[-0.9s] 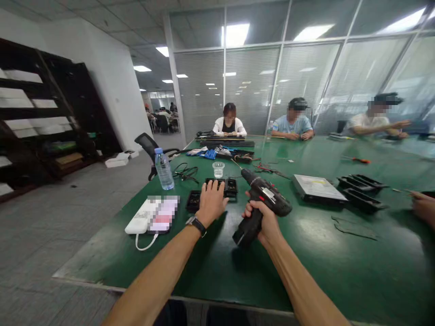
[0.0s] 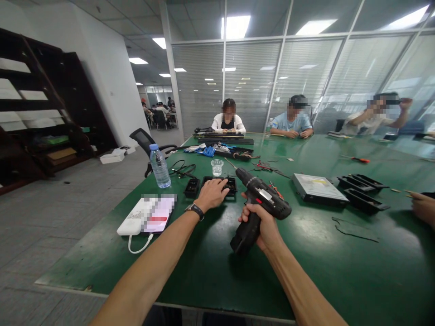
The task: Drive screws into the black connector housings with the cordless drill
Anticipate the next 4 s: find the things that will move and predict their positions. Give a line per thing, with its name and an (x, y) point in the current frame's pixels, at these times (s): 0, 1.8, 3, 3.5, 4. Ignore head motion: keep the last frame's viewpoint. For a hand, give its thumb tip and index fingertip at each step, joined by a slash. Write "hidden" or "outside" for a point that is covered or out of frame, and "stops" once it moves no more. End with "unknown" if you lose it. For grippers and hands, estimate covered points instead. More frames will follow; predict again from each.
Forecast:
black cordless drill: (261, 199) (257, 200) (247, 206) (250, 200) (253, 194)
black connector housing with brass terminals: hidden (202, 187) (195, 187) (185, 184) (224, 201)
left hand: (227, 190)/(226, 182) (201, 194)/(201, 185) (199, 188)/(197, 183) (190, 182)/(186, 179) (224, 197)/(224, 194)
right hand: (246, 204)/(243, 195) (241, 206)/(238, 193) (230, 212)/(235, 225) unknown

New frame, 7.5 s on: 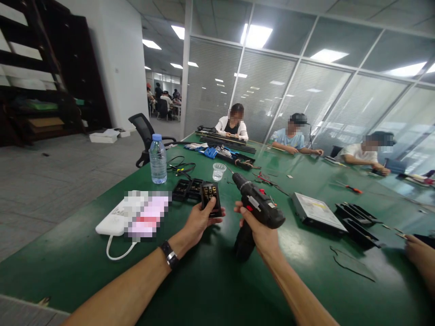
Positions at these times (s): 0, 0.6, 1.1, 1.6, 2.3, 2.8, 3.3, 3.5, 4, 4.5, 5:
black cordless drill: (257, 206) (264, 230) (252, 237) (246, 236) (246, 233) (250, 231) (248, 233) (247, 235) stops
black connector housing with brass terminals: (215, 193) (201, 190) (197, 189) (197, 192) (199, 193) (201, 195) (198, 200) stops
right hand: (239, 207)/(238, 206) (247, 234)/(245, 229) (245, 244)/(235, 228) (241, 251)/(232, 232) (242, 249)/(233, 231) (243, 245)/(238, 235) (241, 250)/(237, 242) (241, 251)/(234, 240) (245, 253)/(232, 230) (246, 252)/(236, 239) (234, 251)/(232, 225)

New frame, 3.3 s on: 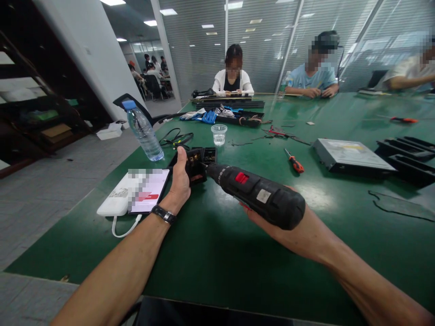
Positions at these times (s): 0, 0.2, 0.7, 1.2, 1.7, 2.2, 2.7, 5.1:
right hand: (247, 211)/(241, 204) (248, 212)/(237, 202) (254, 214)/(232, 191) (255, 212)/(238, 200) (238, 213)/(233, 186) (251, 218)/(240, 169) (251, 218)/(240, 170) (239, 204)/(239, 165)

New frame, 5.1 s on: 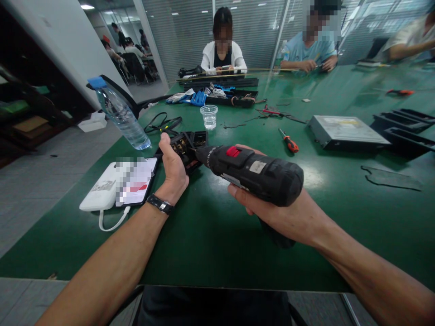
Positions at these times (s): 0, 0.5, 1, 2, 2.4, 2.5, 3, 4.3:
left hand: (159, 132)/(183, 137) (159, 131)/(185, 137) (157, 130)/(184, 137) (163, 130)/(185, 137) (163, 129)/(184, 137) (164, 129)/(185, 137) (164, 130)/(186, 138) (170, 131)/(191, 143)

